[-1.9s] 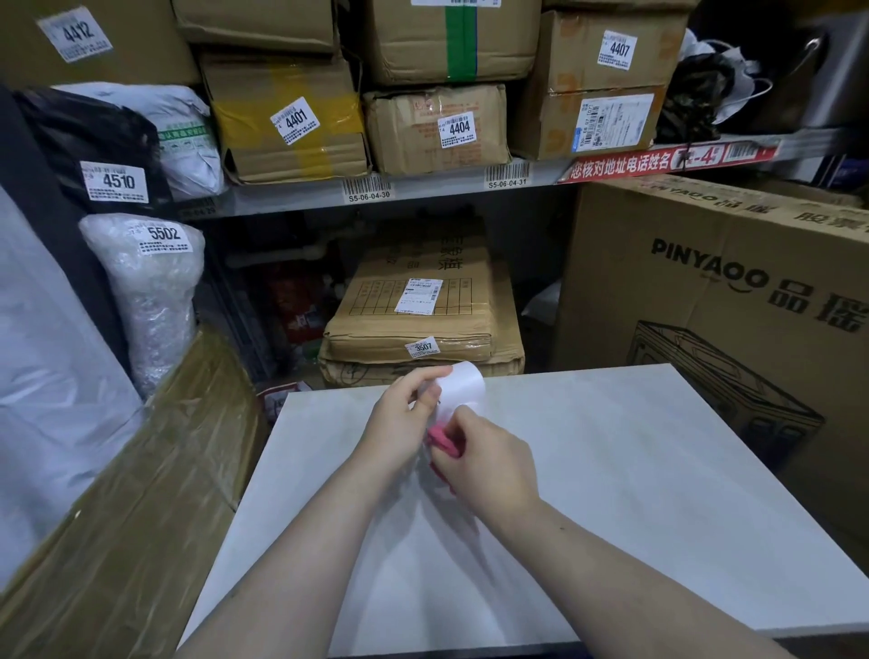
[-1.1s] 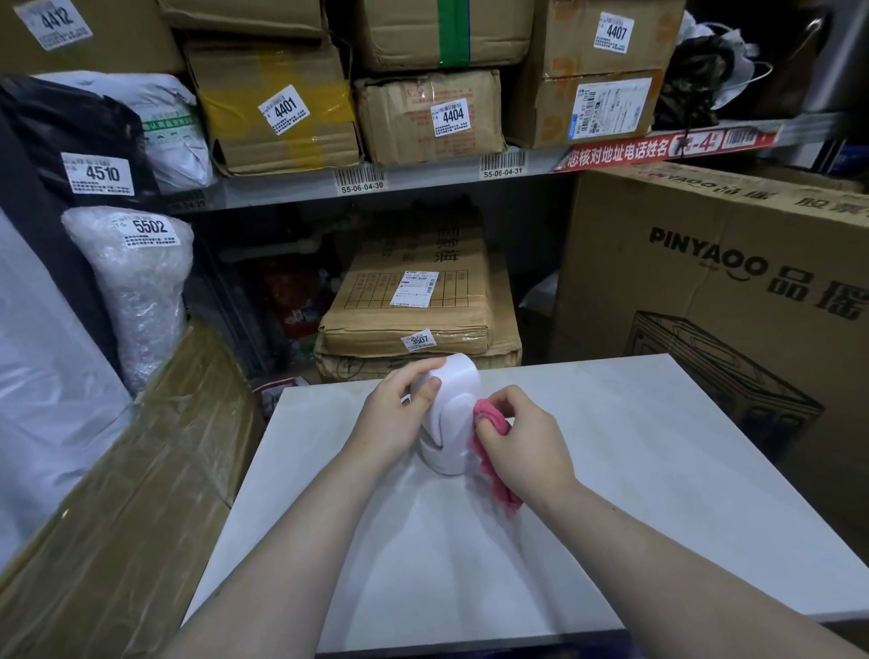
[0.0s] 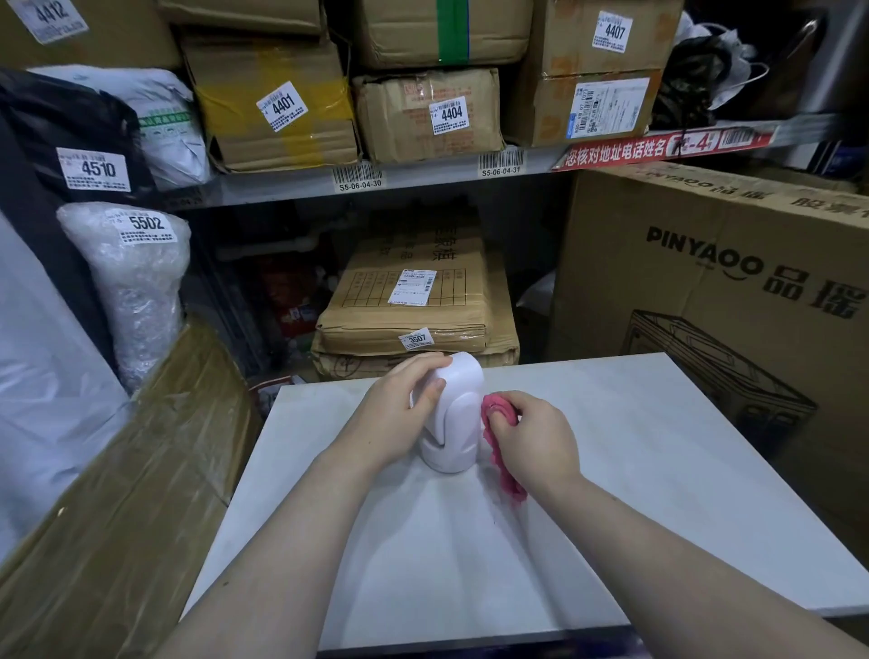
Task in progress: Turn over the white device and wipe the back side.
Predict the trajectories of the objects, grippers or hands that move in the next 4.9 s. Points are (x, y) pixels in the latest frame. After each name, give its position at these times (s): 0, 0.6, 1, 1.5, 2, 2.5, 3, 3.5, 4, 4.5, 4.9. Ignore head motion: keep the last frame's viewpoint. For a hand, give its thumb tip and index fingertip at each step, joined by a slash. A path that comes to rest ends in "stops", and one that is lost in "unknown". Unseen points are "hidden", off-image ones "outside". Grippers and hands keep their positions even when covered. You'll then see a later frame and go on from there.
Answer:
pink cloth: (496, 446) (451, 462) (457, 443) (495, 459) (444, 476) (491, 465) (477, 478) (463, 485) (493, 470) (477, 489) (454, 501)
right hand: (498, 408)/(482, 409) (446, 436)/(458, 457) (453, 439)/(467, 455) (491, 416)/(482, 419) (442, 438)/(456, 457) (482, 429)/(482, 438) (478, 442)/(478, 463) (459, 450)/(467, 462) (497, 433)/(481, 435) (469, 445)/(481, 459) (445, 460)/(452, 474)

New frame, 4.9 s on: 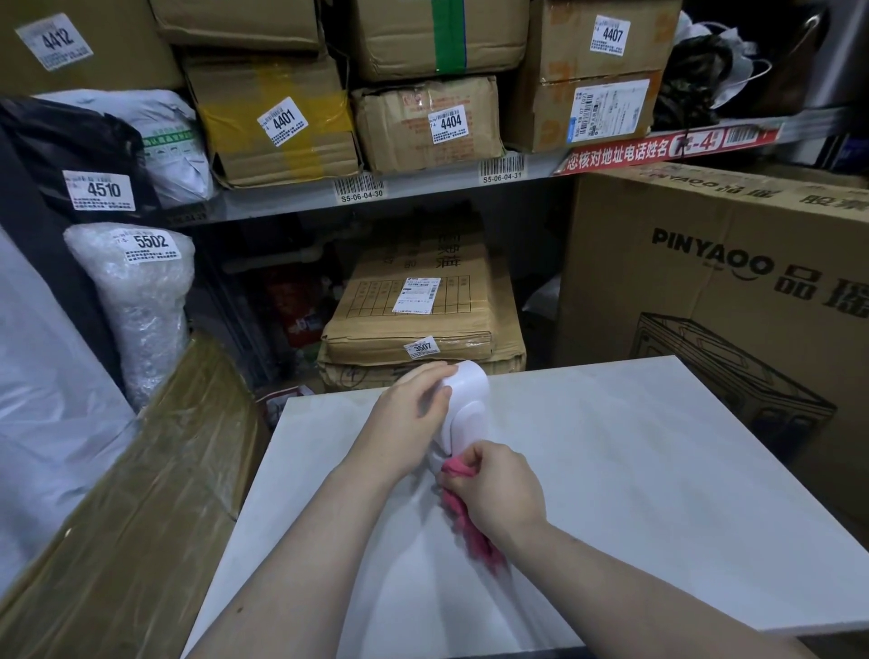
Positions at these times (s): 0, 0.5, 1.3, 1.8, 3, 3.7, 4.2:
pink cloth: (463, 514) (498, 510) (445, 510) (448, 503) (462, 503) (481, 492) (470, 499)
right hand: (453, 471)/(460, 485) (488, 461)/(491, 468) (435, 513)/(448, 494) (464, 487)/(467, 486) (475, 494)/(480, 490) (500, 475)/(494, 469) (489, 491)/(486, 482)

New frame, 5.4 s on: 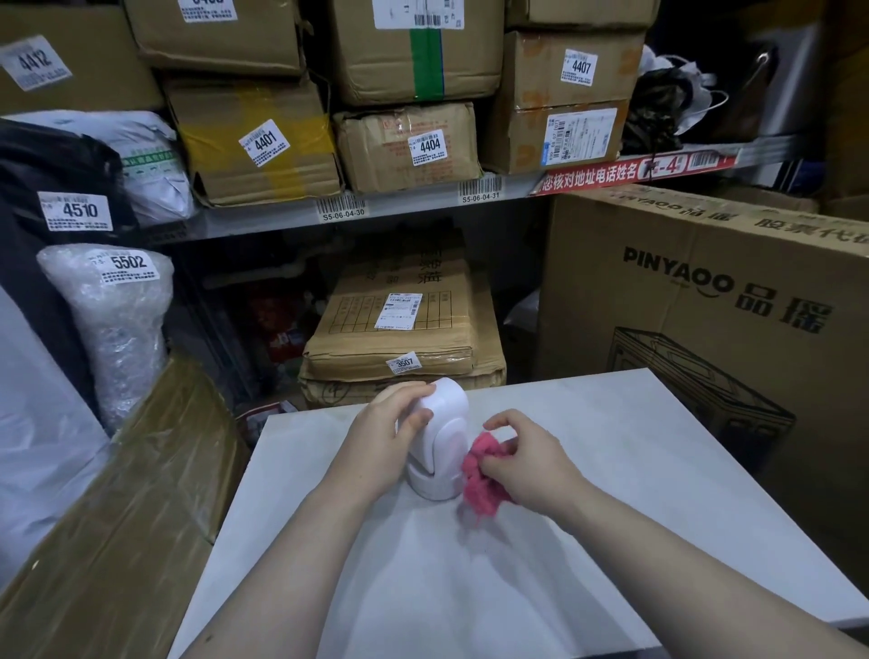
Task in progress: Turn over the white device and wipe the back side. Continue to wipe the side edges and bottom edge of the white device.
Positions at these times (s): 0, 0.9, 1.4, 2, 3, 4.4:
white plastic camera device: (440, 439) (446, 455) (438, 451) (424, 452) (416, 462) (428, 457)
pink cloth: (481, 476) (478, 460) (485, 504) (457, 435) (426, 447) (438, 419)
left hand: (425, 409)/(437, 387) (463, 408)/(437, 390) (448, 463)/(442, 380) (442, 464)/(438, 386) (412, 426)/(433, 390) (404, 425)/(430, 387)
right hand: (488, 458)/(482, 436) (489, 452)/(449, 425) (478, 497)/(467, 465) (444, 423)/(431, 386) (420, 436)/(400, 408) (431, 427)/(424, 411)

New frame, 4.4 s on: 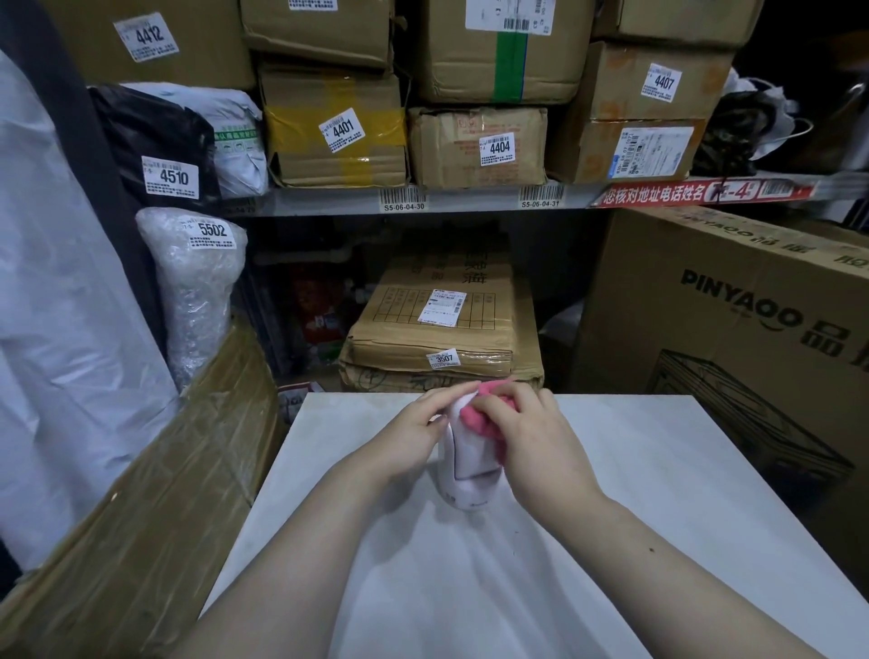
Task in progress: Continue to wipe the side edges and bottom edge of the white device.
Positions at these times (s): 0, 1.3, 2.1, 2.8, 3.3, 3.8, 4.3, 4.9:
pink cloth: (486, 416) (484, 442) (501, 448) (523, 447) (515, 451) (532, 448) (500, 456) (537, 453)
left hand: (447, 418)/(478, 384) (460, 402)/(477, 379) (463, 408)/(481, 383) (492, 421)/(493, 381) (479, 455)/(489, 386) (471, 457)/(488, 389) stops
right hand: (479, 423)/(472, 407) (485, 428)/(479, 402) (493, 436)/(482, 424) (527, 412)/(523, 403) (514, 429)/(511, 412) (535, 419)/(530, 413) (491, 444)/(492, 429) (539, 425)/(536, 423)

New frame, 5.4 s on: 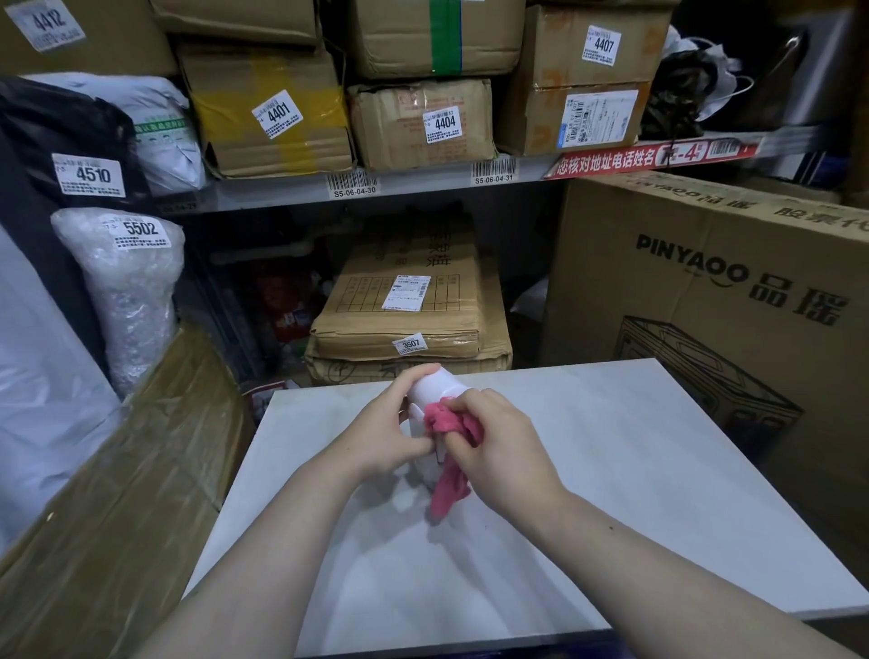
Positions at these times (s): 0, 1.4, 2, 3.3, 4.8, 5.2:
white plastic camera device: (429, 410) (445, 428) stops
pink cloth: (449, 451) (482, 434) (475, 448) (485, 446) (475, 470) (472, 479)
right hand: (445, 426)/(441, 418) (486, 409)/(490, 415) (472, 425)/(476, 426) (487, 420)/(492, 423) (474, 446)/(486, 442) (469, 452)/(487, 452)

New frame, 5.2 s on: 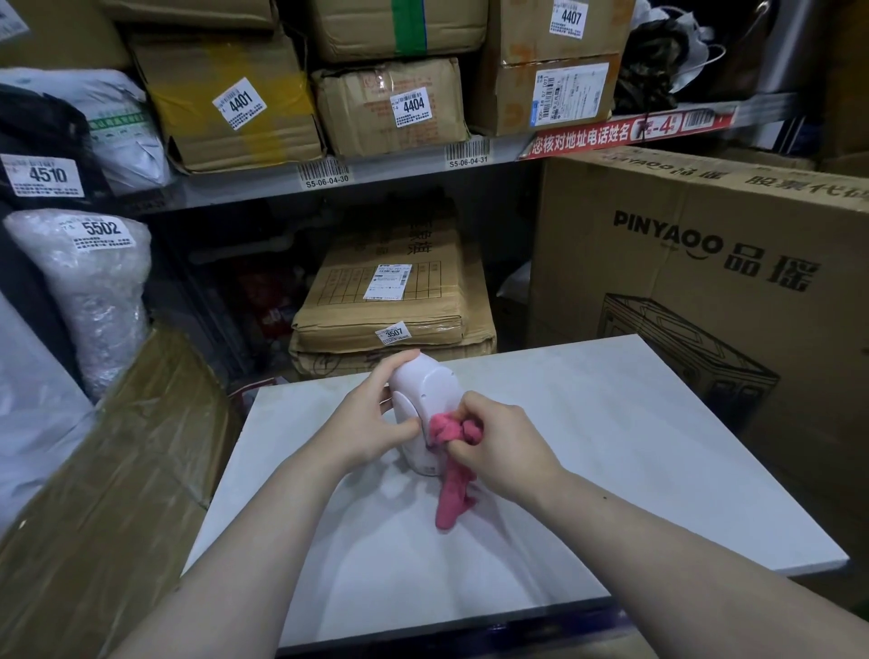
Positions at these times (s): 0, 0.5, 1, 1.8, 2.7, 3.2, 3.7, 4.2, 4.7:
pink cloth: (454, 462) (469, 449) (458, 470) (452, 471) (465, 470) (458, 481) (465, 476) (438, 504) (431, 507)
right hand: (450, 436)/(467, 435) (470, 422)/(481, 427) (457, 446)/(470, 446) (449, 445)/(462, 454) (474, 435)/(465, 442) (458, 452)/(463, 465) (486, 436)/(476, 434) (447, 463)/(465, 469) (453, 462)/(466, 467)

